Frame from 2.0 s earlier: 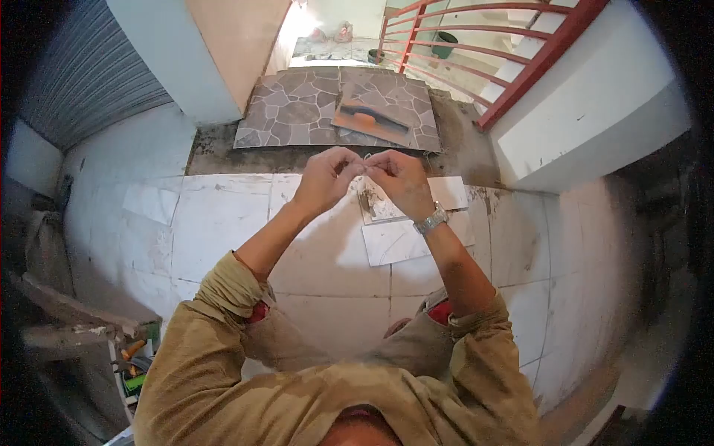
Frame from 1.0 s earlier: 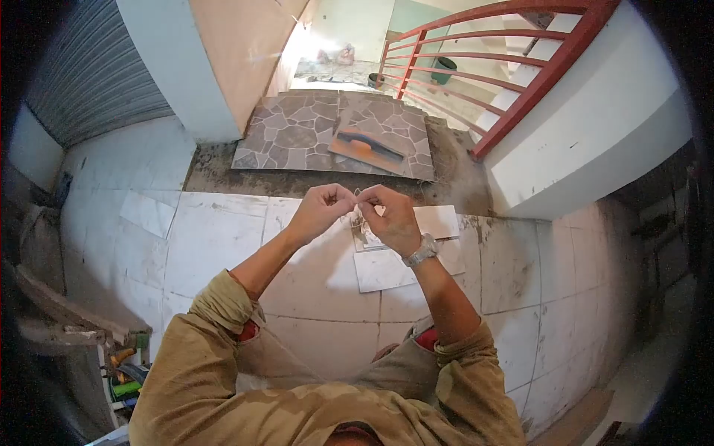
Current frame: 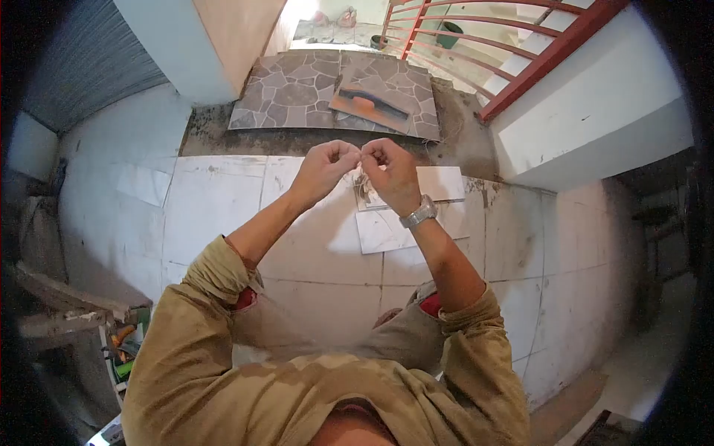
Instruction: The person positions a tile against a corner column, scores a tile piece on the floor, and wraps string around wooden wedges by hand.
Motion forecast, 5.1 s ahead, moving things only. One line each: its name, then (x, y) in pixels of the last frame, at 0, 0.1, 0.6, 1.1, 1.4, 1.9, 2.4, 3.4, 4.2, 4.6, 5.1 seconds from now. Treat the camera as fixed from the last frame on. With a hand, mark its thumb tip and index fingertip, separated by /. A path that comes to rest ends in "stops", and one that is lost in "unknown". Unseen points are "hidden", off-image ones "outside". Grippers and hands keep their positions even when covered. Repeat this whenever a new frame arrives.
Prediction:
thin white string: (360, 154) (360, 155) (360, 152) (357, 155) (355, 158) (354, 155) (383, 233) hidden hidden hidden hidden
left hand: (357, 154)/(357, 158) (356, 154)/(358, 158) (357, 154)/(358, 158) (353, 158)/(352, 160) (349, 154)/(350, 157) (351, 157)/(351, 160) (376, 237)/(375, 241) unknown
right hand: (366, 156)/(367, 154) (365, 155)/(366, 153) (365, 157)/(365, 154) (362, 156)/(363, 152) (363, 153)/(363, 151) (361, 156)/(359, 153) (395, 231)/(394, 227) unknown

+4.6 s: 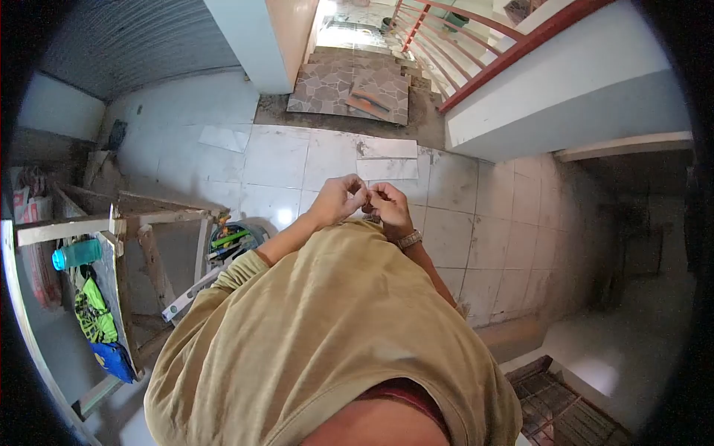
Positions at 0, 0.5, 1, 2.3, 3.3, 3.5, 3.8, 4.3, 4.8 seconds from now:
thin white string: (368, 191) (349, 205) (391, 218) (490, 248) hidden hidden hidden hidden hidden
left hand: (367, 192)/(361, 194) (346, 200)/(345, 201) (385, 214)/(386, 217) (490, 255)/(490, 257) (440, 241)/(432, 220) (438, 248)/(420, 226) (344, 272)/(323, 256) (463, 257)/(455, 239) (447, 260)/(442, 263)
right hand: (371, 192)/(368, 193) (354, 205)/(352, 203) (396, 221)/(397, 221) (494, 235)/(489, 238) (506, 228)/(497, 237) (512, 228)/(509, 240) (525, 227)/(522, 232) (482, 247)/(480, 246) (447, 267)/(448, 269)

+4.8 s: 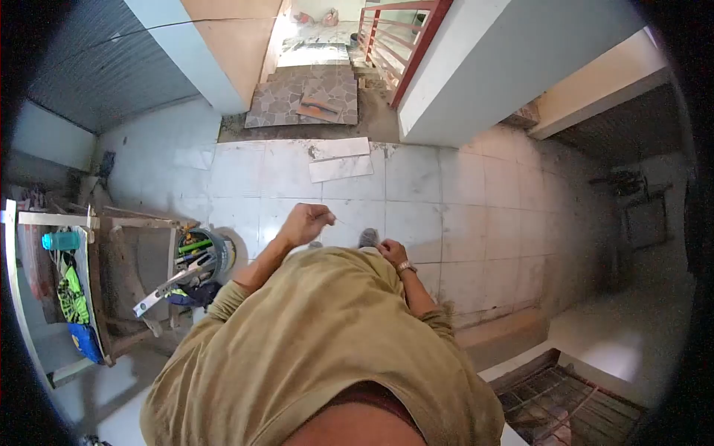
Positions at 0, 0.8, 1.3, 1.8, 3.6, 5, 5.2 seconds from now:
left hand: (331, 216)/(330, 222) (245, 228)/(249, 217) (245, 195)/(251, 192) (337, 240)/(336, 220) (529, 174)/(526, 177) (596, 170)/(590, 163) (598, 154)/(592, 149)
right hand: (377, 244)/(381, 247) (359, 262)/(364, 262) (365, 269)/(377, 275) (362, 251)/(372, 252) (516, 256)/(513, 258) (597, 168)/(594, 162) (595, 173)/(593, 162)

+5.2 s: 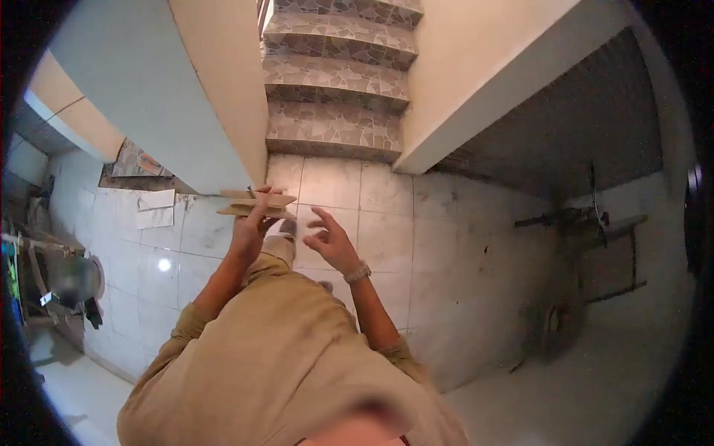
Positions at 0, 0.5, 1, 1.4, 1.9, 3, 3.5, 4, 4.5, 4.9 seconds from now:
thin white string: hidden hidden hidden (378, 138) hidden hidden (175, 368) (103, 356) (66, 343) (56, 339)
notched wooden string winder: (257, 203) (406, 175) (394, 127) (356, 127) (328, 223) (278, 413) (191, 412) (115, 367) (68, 357) (59, 347)
left hand: (266, 199)/(272, 189) (410, 187)/(418, 164) (406, 131)/(414, 115) (366, 120)/(358, 115) (322, 210)/(310, 204) (285, 432)/(256, 403) (200, 434)/(178, 422) (126, 374)/(119, 366) (75, 370)/(68, 356) (61, 350)/(59, 347)
right hand: (310, 236)/(313, 212) (408, 179)/(408, 173) (402, 128)/(400, 124) (387, 141)/(384, 148) (423, 173)/(414, 160) (350, 399)/(350, 398) (158, 355)/(169, 357) (99, 336)/(104, 338) (67, 337)/(68, 334) (58, 336)/(59, 335)

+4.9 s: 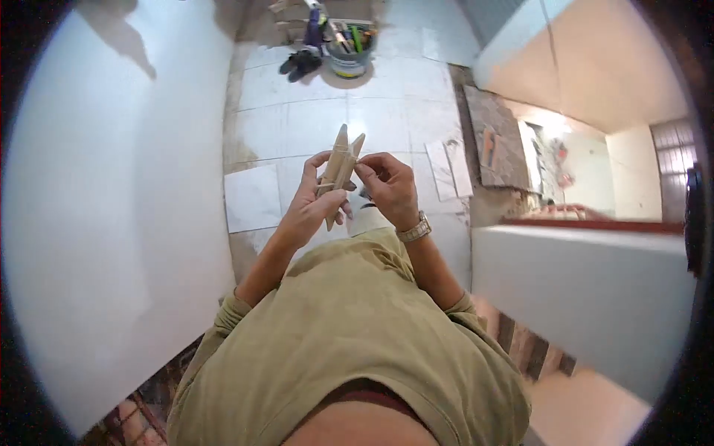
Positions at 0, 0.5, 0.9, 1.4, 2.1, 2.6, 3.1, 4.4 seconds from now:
thin white string: (350, 156) (344, 50) (353, 18) outside hidden hidden hidden hidden
notched wooden string winder: (338, 172) (342, 61) (350, 17) outside (409, 11) outside outside outside
left hand: (342, 192)/(330, 155) (349, 77)/(332, 52) (354, 23)/(355, 20) outside (401, 13)/(419, 10) outside outside outside
right hand: (360, 167)/(361, 166) (354, 46)/(355, 45) (421, 34)/(421, 39) outside (434, 6)/(438, 3) (442, 6)/(446, 7) (417, 40)/(423, 47) (365, 149)/(368, 158)

